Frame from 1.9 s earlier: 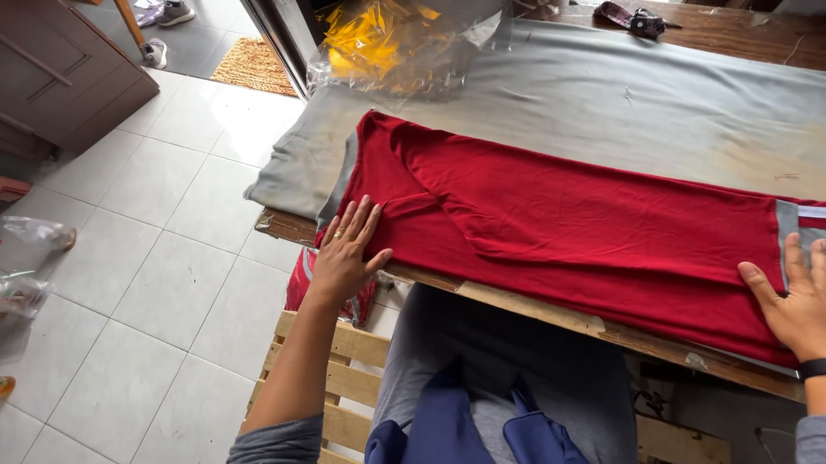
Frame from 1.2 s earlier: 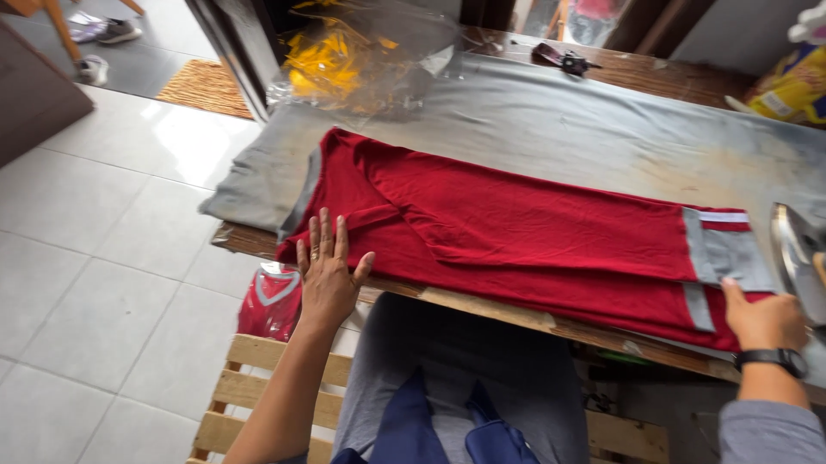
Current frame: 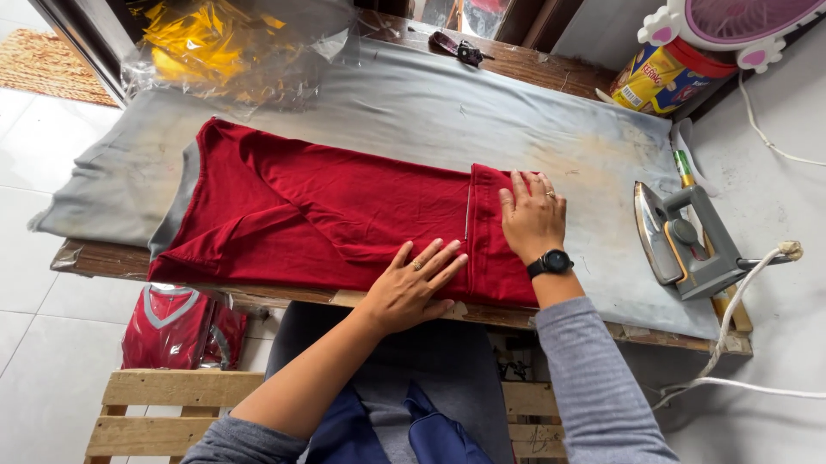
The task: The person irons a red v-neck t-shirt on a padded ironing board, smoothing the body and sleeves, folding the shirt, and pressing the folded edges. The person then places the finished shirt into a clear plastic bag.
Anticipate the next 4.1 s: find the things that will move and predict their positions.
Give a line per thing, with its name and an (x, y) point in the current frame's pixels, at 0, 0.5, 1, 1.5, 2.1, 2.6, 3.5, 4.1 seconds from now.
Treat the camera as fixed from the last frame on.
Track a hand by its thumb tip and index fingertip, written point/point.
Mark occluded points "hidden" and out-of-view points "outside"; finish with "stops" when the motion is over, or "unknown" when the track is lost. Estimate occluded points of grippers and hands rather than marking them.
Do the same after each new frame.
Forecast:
gray clothes iron: (684, 241) (684, 241) (684, 241) (572, 206) (526, 236) (521, 222) (550, 202) (640, 246)
left hand: (452, 306)/(467, 258) (467, 303)/(488, 277) (468, 301)/(489, 279) (468, 300)/(486, 286) (463, 298)/(474, 290) (457, 305)/(473, 301) (462, 309)/(474, 302) (465, 311)/(476, 302)
right hand: (497, 200)/(505, 181) (482, 232)/(501, 199) (666, 192)/(693, 191) (540, 184)/(582, 184) (504, 201)/(547, 208) (506, 178)/(544, 184) (538, 168)/(581, 174) (577, 220)/(593, 210)

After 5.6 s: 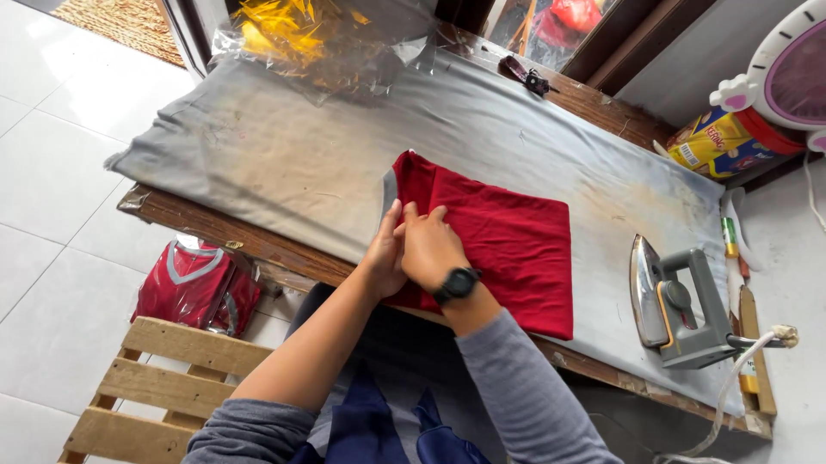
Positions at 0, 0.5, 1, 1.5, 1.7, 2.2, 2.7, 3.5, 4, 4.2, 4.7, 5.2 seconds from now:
red v-neck t-shirt: (480, 249) (463, 242) (456, 238) (495, 247) (500, 247) (490, 242) stops
gray clothes iron: (678, 303) (678, 303) (678, 303) (678, 303) (674, 297) (511, 193) (527, 228) (520, 302) (558, 214) (576, 231) (489, 180) (570, 241)
left hand: (405, 198)/(433, 212) (419, 218)/(423, 175) (409, 224)/(401, 189) (439, 245)/(432, 205) (440, 266)/(437, 229) (423, 299)/(429, 287) (419, 293)/(423, 288) (395, 293)/(393, 260) (487, 253)/(465, 209) (489, 258)/(467, 212) (482, 313)/(509, 300) (454, 227)/(450, 196)
right hand: (414, 241)/(422, 223) (543, 244)/(558, 219) (509, 210)/(521, 194) (577, 247)/(592, 221) (671, 246)/(714, 266) (477, 187)/(517, 179) (485, 216)/(526, 210) (489, 322)/(523, 301) (532, 183)/(576, 185) (550, 201)/(596, 208) (453, 172)/(493, 161) (551, 212)/(591, 218)

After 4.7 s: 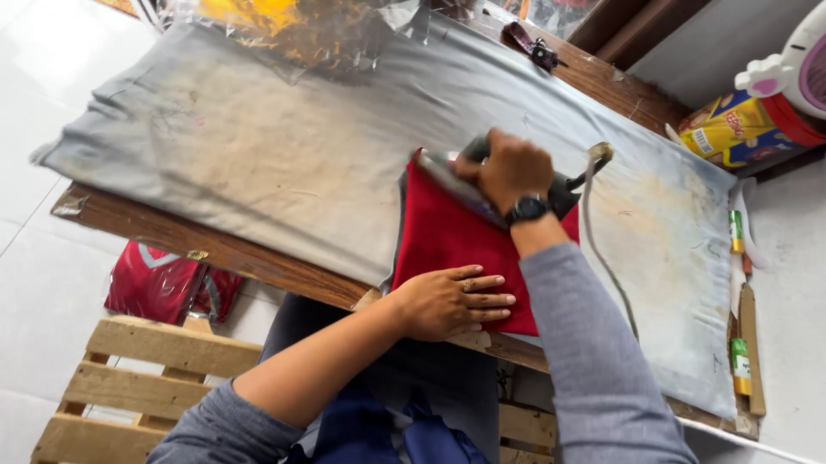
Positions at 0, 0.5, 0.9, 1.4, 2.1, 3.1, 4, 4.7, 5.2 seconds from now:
red v-neck t-shirt: (480, 245) (480, 245) (480, 245) (480, 245) (496, 221) (490, 234) (477, 234) stops
gray clothes iron: (490, 183) (578, 248) (572, 311) (650, 254) (683, 258) (643, 256) (599, 287) (472, 282) (640, 261)
left hand: (480, 327)/(509, 312) (449, 231)/(445, 196) (445, 223)/(431, 186) (451, 231)/(434, 186) (505, 171)/(492, 128) (432, 228)/(407, 206) (437, 288)/(424, 268) (432, 347)/(422, 316) (430, 349)/(437, 319)
right hand: (449, 169)/(494, 155) (557, 213)/(600, 219) (546, 318)/(588, 310) (642, 212)/(683, 202) (591, 301)/(558, 272) (647, 218)/(682, 239) (597, 247)/(639, 276) (458, 260)/(502, 265) (631, 225)/(675, 245)

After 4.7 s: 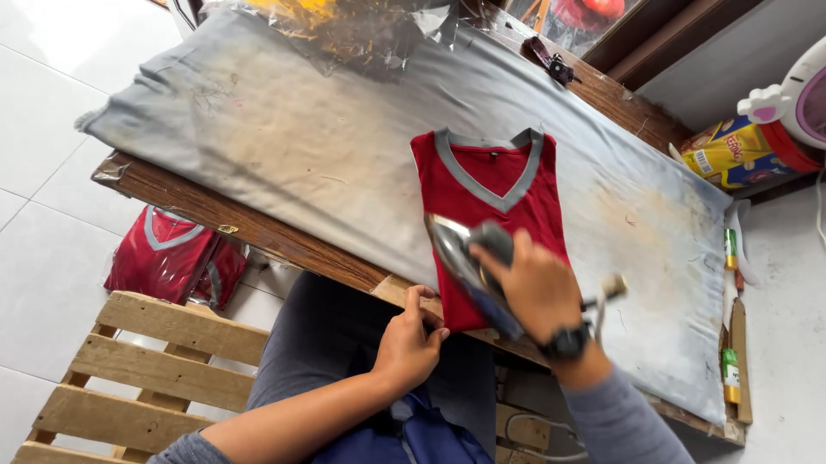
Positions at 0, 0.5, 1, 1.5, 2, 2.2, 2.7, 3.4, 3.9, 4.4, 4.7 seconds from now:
gray clothes iron: (488, 271) (640, 268) (570, 231) (561, 219) (454, 183) (445, 183) (562, 275) (572, 270) (523, 224) (601, 287) (710, 287)
left hand: (443, 333)/(435, 302) (441, 334)/(450, 306) (444, 330)/(457, 309) (444, 328)/(456, 308) (445, 329)/(450, 297) (431, 318)/(436, 292) (453, 206)/(450, 179) (470, 214)/(437, 160) (448, 198)/(433, 159) stops
right hand: (476, 248)/(516, 257) (635, 232)/(675, 254) (576, 195)/(600, 211) (560, 178)/(596, 201) (438, 161)/(485, 165) (432, 155)/(472, 166) (550, 242)/(593, 263) (575, 229)/(610, 261) (519, 189)/(556, 210) (601, 248)/(639, 274) (706, 254)/(750, 277)

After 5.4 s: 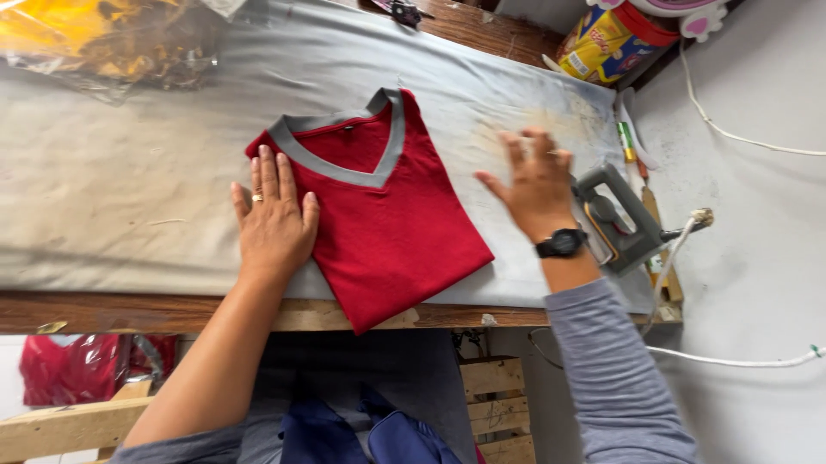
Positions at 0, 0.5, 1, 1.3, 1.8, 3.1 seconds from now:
clear plastic bag: hidden hidden hidden outside outside (277, 212)
left hand: (313, 199)/(283, 159) (317, 203)/(287, 159) (185, 113)/(165, 87) (106, 93)/(97, 67) outside outside
right hand: (480, 176)/(507, 139) (369, 198)/(391, 149) (362, 195)/(393, 150) (362, 194)/(393, 150) (366, 197)/(395, 153) (399, 265)/(413, 212)

